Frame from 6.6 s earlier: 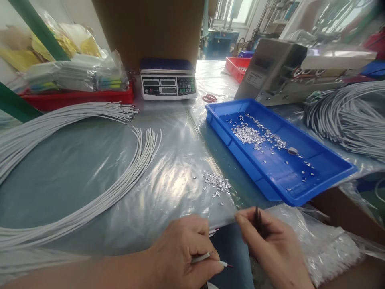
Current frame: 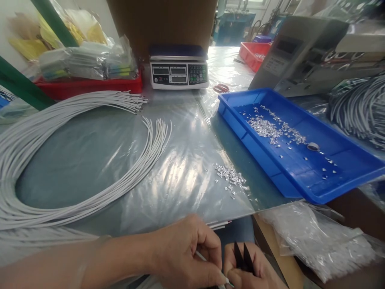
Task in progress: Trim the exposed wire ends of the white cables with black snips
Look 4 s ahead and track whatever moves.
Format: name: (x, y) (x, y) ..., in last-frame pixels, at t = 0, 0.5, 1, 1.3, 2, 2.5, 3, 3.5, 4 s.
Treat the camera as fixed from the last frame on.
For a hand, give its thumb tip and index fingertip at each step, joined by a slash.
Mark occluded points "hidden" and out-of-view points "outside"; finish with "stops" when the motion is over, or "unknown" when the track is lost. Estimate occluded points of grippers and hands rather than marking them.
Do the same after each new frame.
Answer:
black snips: hidden hidden hidden (254, 189) (236, 191) (242, 195) (247, 198) (248, 199) (246, 196)
single white cable: (205, 262) (208, 256) (225, 262) (217, 261) hidden hidden hidden hidden hidden
bundle of white cables: (120, 189) (120, 189) (120, 189) (120, 189) (120, 189) (120, 189) (120, 189) (117, 191) (101, 205)
left hand: (223, 285)/(214, 285) (222, 270)/(216, 280) (218, 263)/(216, 277) (213, 262)/(201, 264) unknown

